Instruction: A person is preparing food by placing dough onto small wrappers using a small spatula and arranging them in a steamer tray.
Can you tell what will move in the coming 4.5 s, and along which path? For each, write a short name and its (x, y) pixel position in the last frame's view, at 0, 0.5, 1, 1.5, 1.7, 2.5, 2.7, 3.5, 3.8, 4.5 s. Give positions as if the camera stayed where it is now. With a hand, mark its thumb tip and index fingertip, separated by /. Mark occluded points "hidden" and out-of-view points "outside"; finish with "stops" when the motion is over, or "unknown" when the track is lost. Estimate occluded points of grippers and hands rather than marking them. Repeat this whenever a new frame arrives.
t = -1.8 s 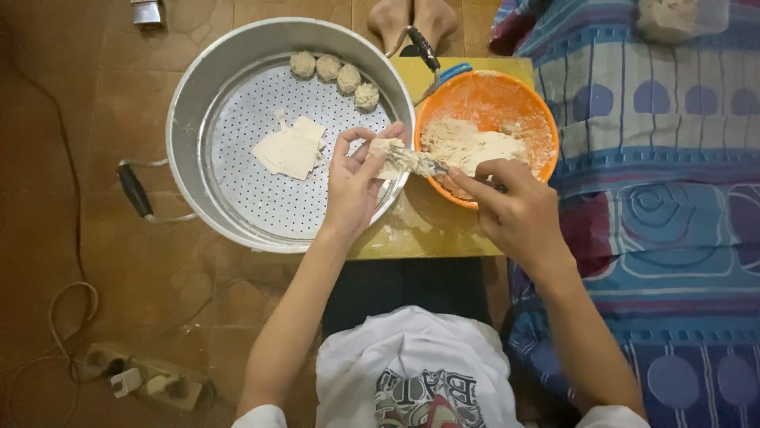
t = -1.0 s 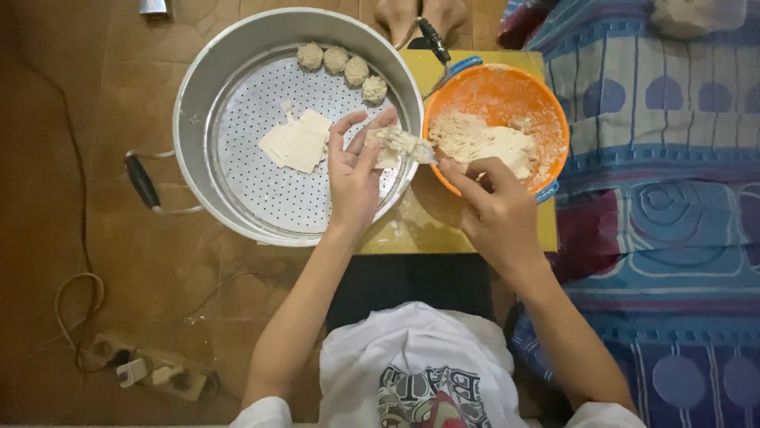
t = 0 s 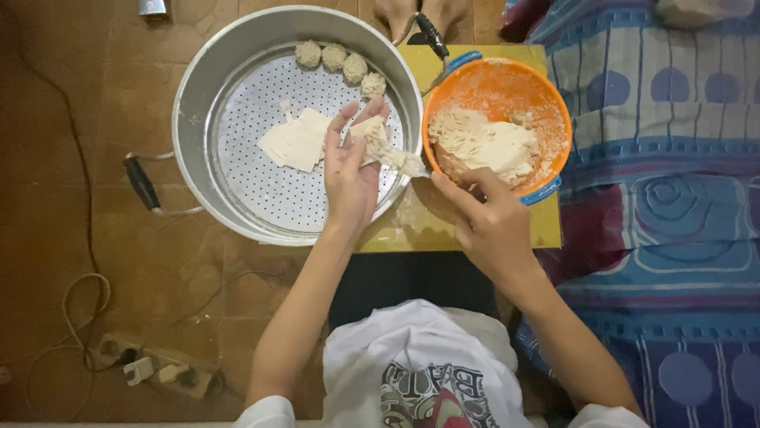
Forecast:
metal fork: (425, 174) (424, 161) (420, 157) (421, 165) (417, 173) (421, 154) (425, 159) (434, 151) (429, 151) (434, 160)
left hand: (363, 134)/(357, 105) (351, 133)/(368, 108) (360, 129)/(361, 98) (346, 129)/(344, 100) (336, 127)/(331, 96) (360, 123)/(355, 94) (357, 122)/(355, 94) (368, 119)/(371, 99) (364, 115)/(371, 83) (350, 119)/(357, 92)
right hand: (466, 199)/(431, 176) (468, 189)/(434, 170) (455, 183)/(423, 161) (452, 193)/(428, 172) (455, 201)/(427, 178) (457, 180)/(427, 161) (465, 190)/(433, 164) (475, 177)/(439, 158) (466, 176)/(433, 156) (479, 188)/(450, 169)

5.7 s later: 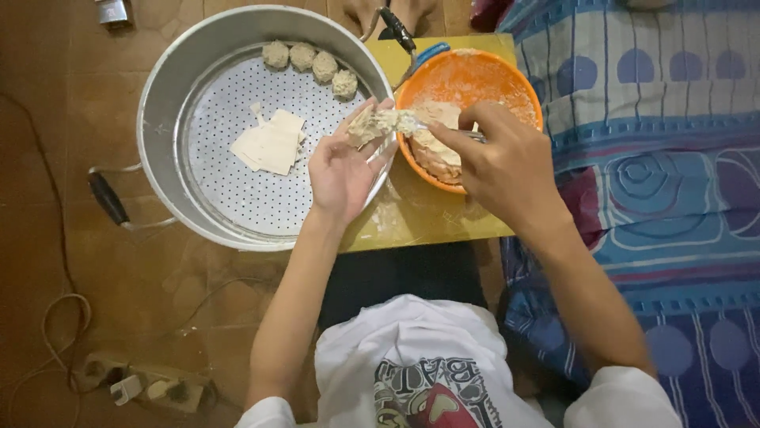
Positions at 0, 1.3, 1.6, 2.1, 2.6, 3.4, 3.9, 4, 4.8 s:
metal fork: (425, 126) (463, 149) (463, 145) (456, 141) (424, 137) (420, 158) (423, 147) (435, 140) (419, 150)
left hand: (346, 139)/(373, 98) (344, 127)/(354, 109) (347, 131)/(358, 107) (347, 131)/(362, 108) (352, 129)/(362, 102) (360, 132)/(352, 99) (364, 135)/(352, 93) (361, 134)/(350, 94) (355, 138)/(366, 102)
right hand: (469, 135)/(435, 128) (484, 150)/(473, 147) (481, 149)/(472, 145) (477, 145)/(464, 140) (455, 152)/(438, 143) (461, 176)/(434, 163) (463, 165)/(436, 153) (479, 156)/(447, 142) (462, 165)/(434, 154)

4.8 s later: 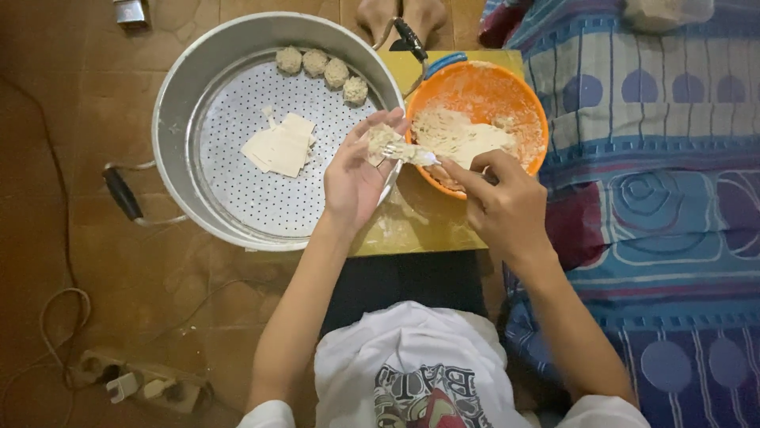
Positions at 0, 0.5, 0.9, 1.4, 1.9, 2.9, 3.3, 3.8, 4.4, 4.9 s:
metal fork: (431, 159) (463, 147) (475, 149) (466, 149) (463, 149) (471, 146) (438, 157) (427, 165) (430, 160) (428, 154)
left hand: (368, 145)/(381, 111) (355, 134)/(362, 113) (358, 134)/(365, 115) (366, 140)/(369, 118) (365, 140)/(373, 121) (365, 137)/(373, 120) (362, 132)/(381, 117) (371, 141)/(373, 114) (365, 142)/(383, 110) (373, 142)/(382, 109)
right hand: (472, 176)/(446, 165) (489, 164)/(467, 154) (500, 147)/(489, 151) (486, 148)/(473, 145) (478, 154)/(469, 150) (487, 158)/(475, 146) (468, 171)/(447, 157) (466, 190)/(434, 167) (471, 181)/(436, 161) (461, 173)/(435, 159)

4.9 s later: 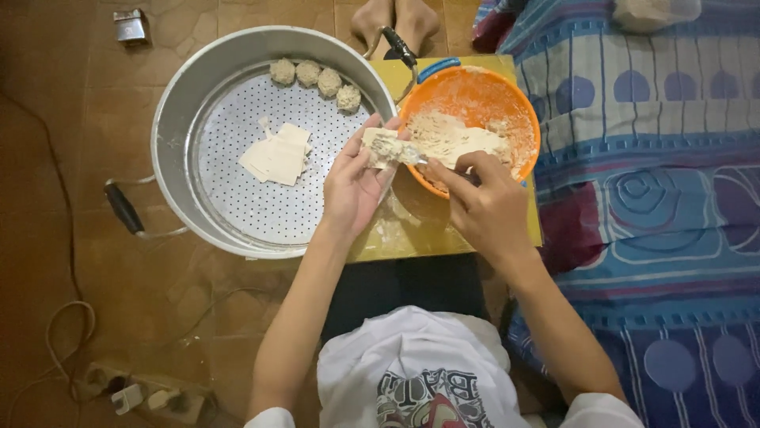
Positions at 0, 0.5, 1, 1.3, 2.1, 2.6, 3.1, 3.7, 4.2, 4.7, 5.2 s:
metal fork: (422, 159) (434, 157) (420, 168) (468, 160) (469, 183) (481, 173) (514, 156) (519, 149) (508, 192) (494, 190) (516, 187)
orange bowl of dough with blue handles: (468, 134) (468, 134) (468, 134) (468, 134) (468, 134) (472, 136) (472, 154) (473, 161) (473, 160) (468, 156) (468, 156)
left hand: (367, 149)/(376, 116) (370, 150)/(371, 115) (364, 152)/(364, 119) (363, 147)/(359, 118) (375, 150)/(363, 125) (367, 154)/(366, 133) (380, 150)/(374, 136) (376, 156)/(372, 127) (377, 161)/(372, 127) (375, 157)/(374, 131) (383, 158)/(378, 132)
right hand: (454, 177)/(428, 164) (468, 173)/(440, 158) (460, 181)/(431, 171) (485, 181)/(472, 167) (493, 199)/(478, 189) (504, 190)/(491, 178) (540, 173)/(524, 162) (540, 168)/(522, 156) (522, 196)/(528, 202) (515, 197)/(509, 196) (541, 191)/(536, 196)

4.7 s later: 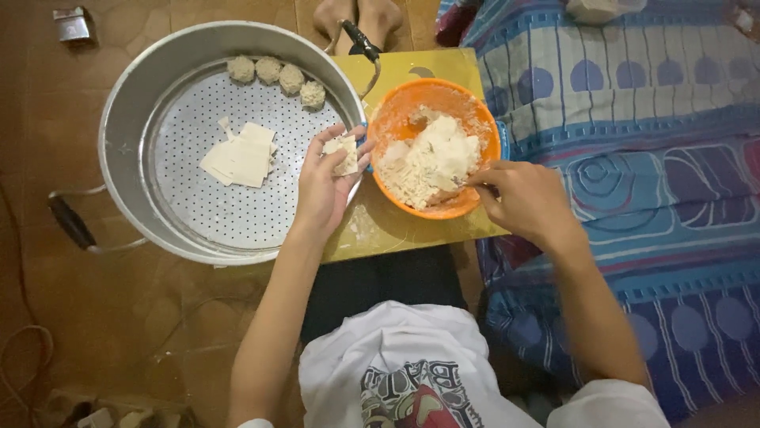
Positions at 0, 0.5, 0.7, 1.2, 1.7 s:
metal fork: (461, 182) (482, 178) (474, 173) (468, 174) (467, 175)
left hand: (341, 154)/(339, 127) (349, 154)/(342, 127) (350, 154)/(343, 129) (348, 153)/(344, 129) (324, 136)/(343, 124)
right hand: (481, 187)/(476, 186) (505, 180)/(502, 185) (486, 175)/(485, 182) (487, 177)/(480, 173) (488, 182)/(477, 174)

